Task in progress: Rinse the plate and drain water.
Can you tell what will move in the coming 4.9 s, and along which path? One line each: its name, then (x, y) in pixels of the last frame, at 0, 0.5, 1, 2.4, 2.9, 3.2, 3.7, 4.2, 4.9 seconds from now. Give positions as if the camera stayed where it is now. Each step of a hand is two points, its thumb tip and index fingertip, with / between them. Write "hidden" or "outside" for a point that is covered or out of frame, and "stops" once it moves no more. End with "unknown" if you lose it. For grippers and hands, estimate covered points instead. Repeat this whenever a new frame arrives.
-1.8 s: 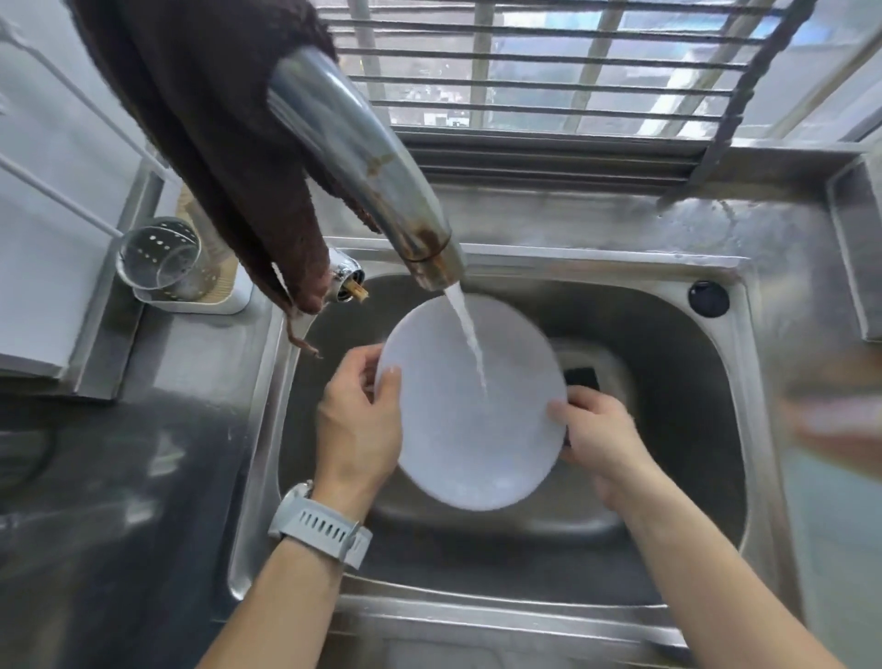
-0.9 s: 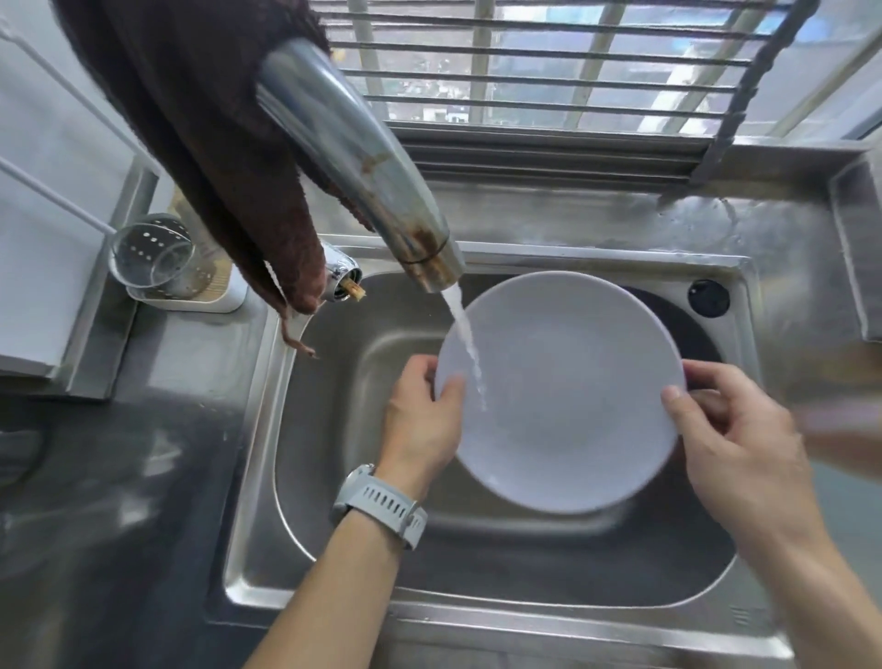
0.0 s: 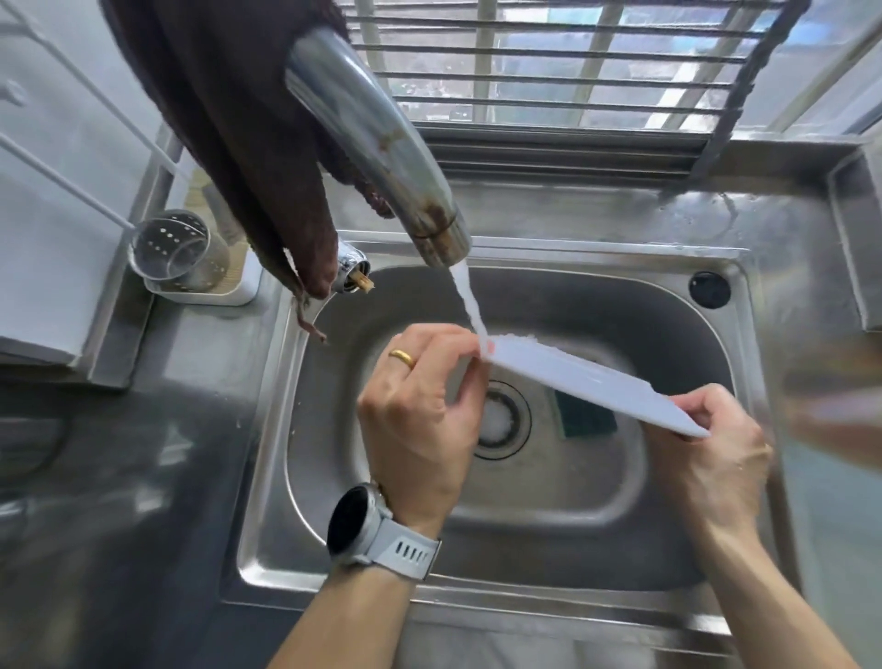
white round plate: (594, 383) (476, 379) (431, 376) (476, 412) (517, 426) (588, 550) hidden hidden hidden
left hand: (480, 348)/(480, 347) (387, 395)/(389, 394) (384, 366)/(385, 364) (375, 419)/(398, 412) (403, 414)/(407, 409) (410, 439)/(400, 441) unknown
right hand: (644, 401)/(662, 419) (582, 358)/(578, 366) (496, 390)/(487, 413) (547, 348)/(540, 334) (606, 425)/(614, 424) (679, 473)/(698, 484) unknown

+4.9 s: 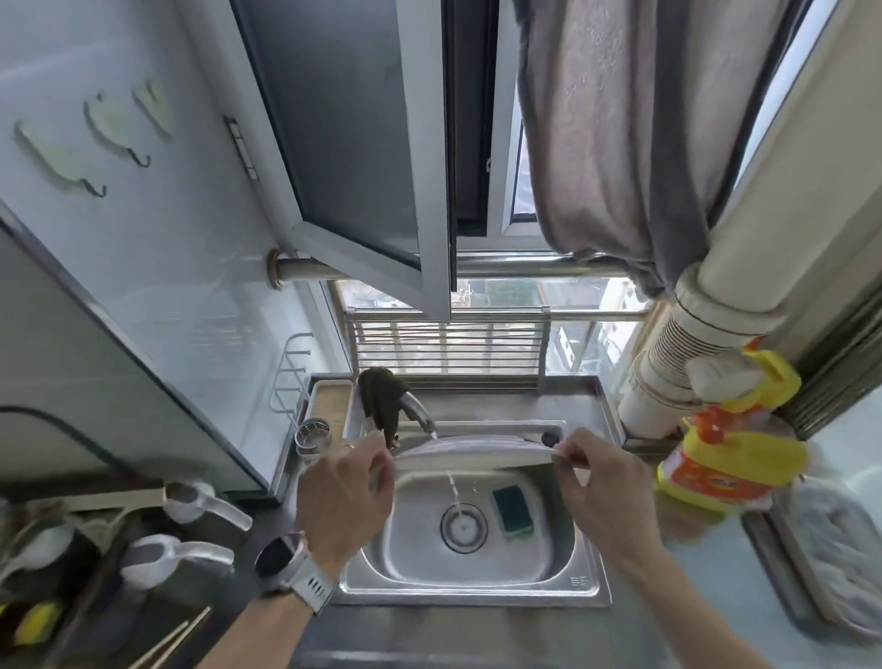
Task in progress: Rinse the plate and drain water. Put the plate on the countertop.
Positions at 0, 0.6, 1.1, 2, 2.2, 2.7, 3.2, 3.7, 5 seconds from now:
white round plate: (474, 452) (469, 501) (470, 472) (557, 541) (644, 567) (696, 576) (695, 569) stops
yellow detergent pump bottle: (728, 466) (728, 466) (728, 466) (728, 466) (728, 466) (728, 466) (728, 466) (726, 468) (604, 378)
left hand: (386, 456)/(381, 470) (397, 497)/(393, 501) (396, 478)/(388, 488) (499, 508)/(496, 505) (577, 538)/(571, 525) (637, 563)/(624, 546) (634, 538)/(622, 529) (750, 450)/(721, 424) (604, 401)/(612, 381)
right hand: (563, 459)/(565, 465) (547, 499)/(544, 508) (546, 484)/(541, 488) (613, 538)/(621, 530) (697, 571)/(705, 565) (768, 592)/(761, 570) (762, 548)/(780, 536) (777, 453)/(757, 427) (616, 370)/(629, 361)

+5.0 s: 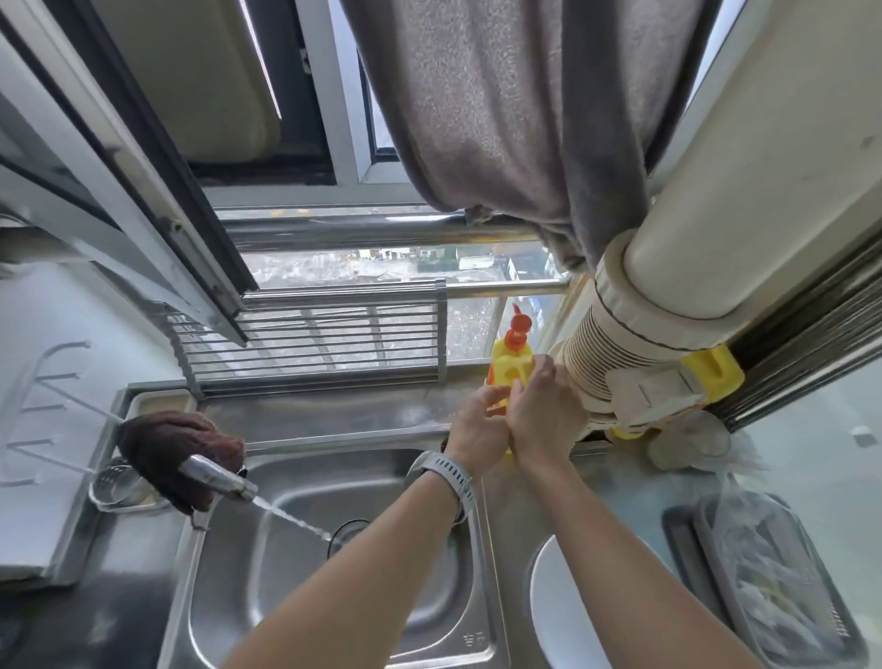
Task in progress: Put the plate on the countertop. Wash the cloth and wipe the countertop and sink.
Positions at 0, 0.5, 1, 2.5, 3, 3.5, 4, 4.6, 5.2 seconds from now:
yellow detergent pump bottle: (513, 375) (512, 394) stops
green scouring sponge: (413, 522) (413, 522) (402, 506) (438, 402) stops
dark brown cloth: (168, 452) (168, 452) (168, 452) (163, 445) (209, 534) (301, 507) (295, 557) (305, 537) (295, 548)
left hand: (501, 427)/(514, 394) (376, 559)/(387, 544) (309, 585)/(317, 570) (129, 493)/(165, 480) (115, 606)/(137, 573) (263, 546)/(286, 573) (294, 500)/(297, 511) (288, 507)/(297, 497) (321, 576)/(324, 521)
right hand: (519, 380)/(537, 365) (405, 523)/(424, 510) (397, 523)/(413, 486) (156, 416)/(167, 402) (249, 473)/(265, 442) (284, 507)/(297, 494) (327, 587)/(330, 588) (344, 527)/(356, 517) (279, 507)/(313, 501)

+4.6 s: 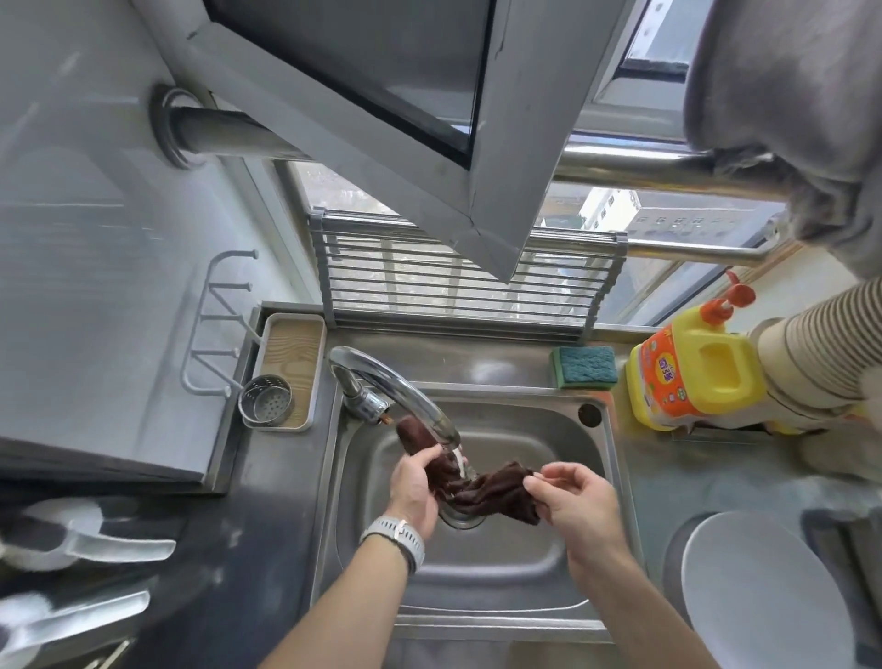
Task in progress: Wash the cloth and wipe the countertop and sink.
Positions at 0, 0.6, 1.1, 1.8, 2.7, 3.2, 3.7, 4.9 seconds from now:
white round plate: (766, 597) (766, 597) (766, 597) (766, 597) (766, 597) (766, 597) (766, 597) (881, 542)
dark brown cloth: (475, 487) (464, 498) (440, 481) (462, 494) (462, 501) (479, 509) (589, 487) (674, 446)
left hand: (443, 452)/(454, 444) (497, 529)/(482, 472) (456, 487)/(460, 485) (444, 477)/(446, 467) (469, 532)/(464, 529) (493, 525)/(474, 518) (584, 486)/(573, 473) (702, 500)/(712, 485)
right hand: (524, 484)/(538, 477) (450, 453)/(470, 451) (423, 410)/(416, 442) (442, 518)/(455, 512) (474, 538)/(484, 509) (486, 527)/(491, 502) (640, 490)/(636, 483) outside

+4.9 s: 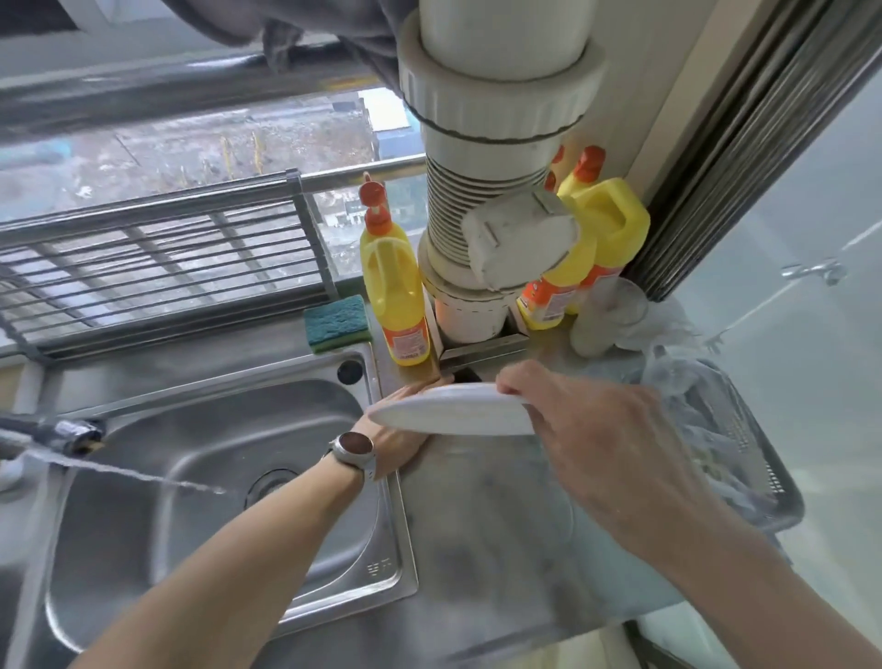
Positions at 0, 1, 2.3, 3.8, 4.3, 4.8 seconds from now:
white round plate: (466, 410) (517, 377) (539, 386) (500, 435) (526, 458) (554, 420)
dark brown cloth: (462, 377) (562, 456) (483, 402) (473, 484) (499, 578) (490, 545)
left hand: (448, 423)/(462, 405) (530, 471)/(562, 434) (457, 416)/(478, 383) (448, 523)/(473, 487) (461, 592)/(500, 562) (458, 583)/(476, 540)
right hand: (538, 420)/(510, 389) (643, 368)/(609, 337) (636, 394)/(612, 362) (561, 468)/(550, 440) (578, 497)/(573, 497) (588, 486)/(624, 494)

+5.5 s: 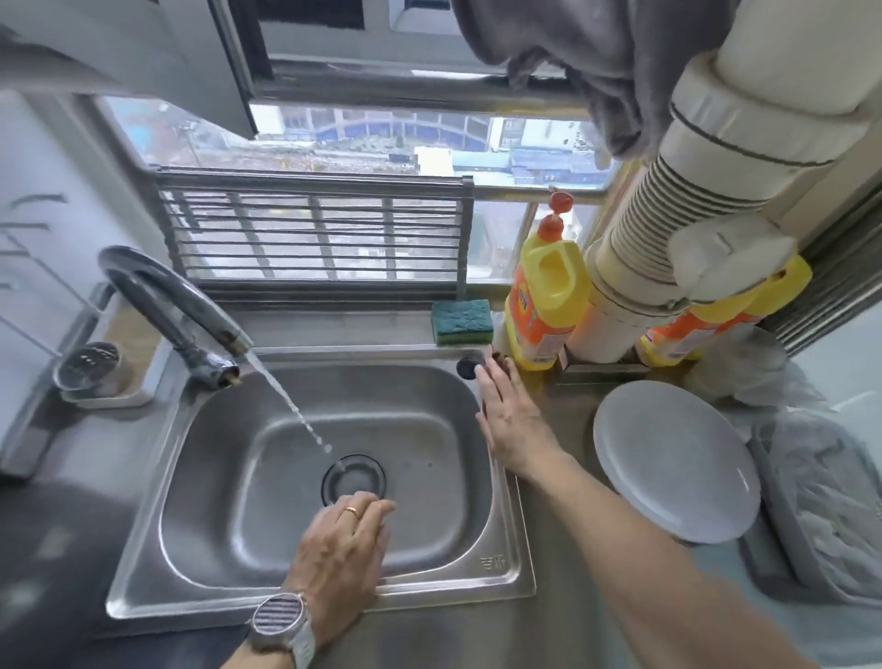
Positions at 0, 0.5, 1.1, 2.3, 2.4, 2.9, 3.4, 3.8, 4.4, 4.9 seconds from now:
dark brown cloth: (498, 364) (516, 499) (557, 584) (366, 573) (229, 592) (59, 430) (32, 598) (142, 441) (175, 523) (446, 538)
left hand: (383, 526)/(392, 511) (344, 528)/(347, 524) (336, 526)/(338, 531) (50, 641)/(67, 615) (32, 628)/(57, 604) outside outside outside/(5, 543) (68, 512)/(88, 490) (224, 560)/(196, 585)
right hand: (481, 407)/(483, 364) (503, 563)/(499, 515) (587, 623)/(579, 562) (353, 602)/(381, 555) (224, 629)/(243, 567) (49, 475)/(46, 427) (71, 650)/(31, 607) (151, 480)/(164, 425) (154, 559)/(176, 521) (436, 564)/(436, 565)

